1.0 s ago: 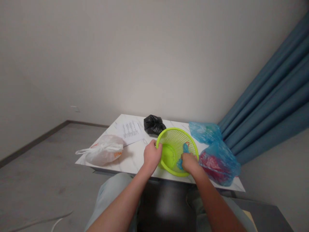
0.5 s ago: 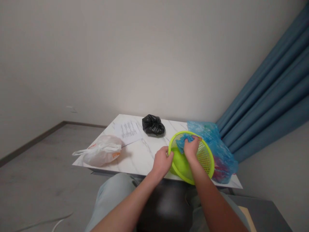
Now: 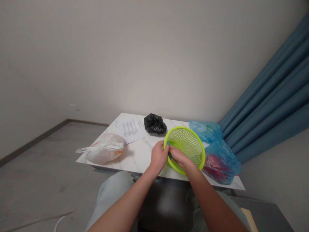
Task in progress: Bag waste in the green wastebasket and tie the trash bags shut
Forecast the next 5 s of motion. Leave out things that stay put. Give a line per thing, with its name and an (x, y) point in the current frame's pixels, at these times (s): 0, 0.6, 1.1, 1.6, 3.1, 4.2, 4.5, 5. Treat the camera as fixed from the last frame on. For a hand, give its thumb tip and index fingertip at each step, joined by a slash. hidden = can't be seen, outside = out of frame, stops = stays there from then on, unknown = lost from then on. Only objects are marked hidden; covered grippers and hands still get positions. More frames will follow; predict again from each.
green mesh wastebasket: (185, 150) (186, 153) (194, 158) (178, 153) (176, 146) (178, 136) stops
small blue cloth: (169, 155) (185, 146) (182, 149) (179, 153) (195, 140) stops
blue trash bag with red drawstring: (205, 131) (205, 131) (205, 131) (205, 131) (202, 121) hidden (174, 201) (180, 163)
left hand: (167, 146)/(169, 145) (166, 145)/(168, 146) (173, 149)/(175, 152) (159, 145)/(159, 149) (160, 133)/(157, 133) (196, 171)/(187, 158) (154, 142)/(151, 138) (171, 140)/(171, 126)
right hand: (167, 149)/(164, 150) (185, 150)/(184, 147) unknown

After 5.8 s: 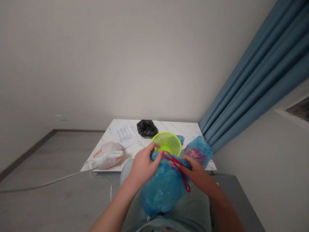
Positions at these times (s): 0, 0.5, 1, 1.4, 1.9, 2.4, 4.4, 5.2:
blue trash bag with red drawstring: (164, 183) (167, 179) (161, 168) (166, 172) (156, 173) (145, 182) (169, 144) (166, 148)
left hand: (161, 153)/(161, 151) (149, 156)/(152, 151) (140, 154)/(144, 147) (140, 153)/(143, 146) (148, 152)/(152, 155) (133, 150)/(143, 150) unknown
right hand: (180, 166)/(177, 161) (180, 161)/(176, 152) (201, 156)/(195, 151) (206, 145)/(204, 144) (172, 163)/(175, 151) (158, 170)/(158, 165) (176, 145)/(174, 139) (181, 143)/(177, 140)

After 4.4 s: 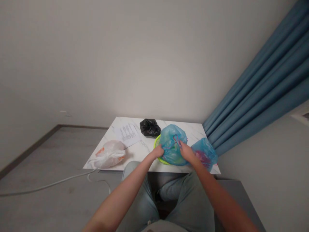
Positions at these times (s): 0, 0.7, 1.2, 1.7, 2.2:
blue trash bag with red drawstring: (173, 145) (170, 150) (172, 155) (169, 155) (167, 154)
right hand: (181, 147)/(179, 141) (186, 145)/(182, 142) (191, 156)/(190, 159) unknown

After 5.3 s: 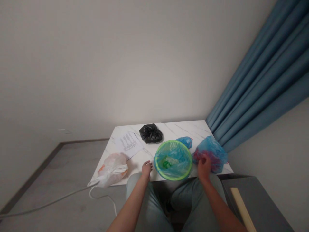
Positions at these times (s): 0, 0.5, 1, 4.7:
green mesh wastebasket: (173, 160) (172, 163) (170, 167) (167, 166)
left hand: (151, 162)/(153, 160) (162, 166)/(154, 155) (162, 169)/(153, 156) unknown

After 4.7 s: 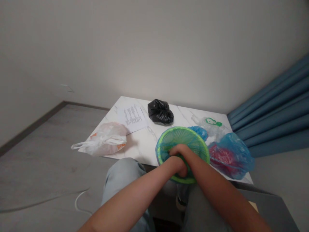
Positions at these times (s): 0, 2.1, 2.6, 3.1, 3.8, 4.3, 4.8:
clear plastic bag with green print: (211, 126) (211, 126) (211, 126) (211, 126) (207, 126) (187, 119) (186, 136)

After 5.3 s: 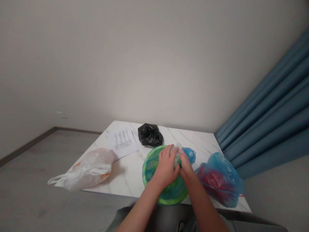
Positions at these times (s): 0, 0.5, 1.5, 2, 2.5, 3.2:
clear plastic bag with green print: (177, 157) (172, 156) (168, 176) stops
left hand: (175, 165)/(178, 149) (170, 161)/(173, 153) (146, 156)/(147, 161) (150, 162)/(151, 170) (149, 165)/(146, 168) (152, 156)/(152, 155)

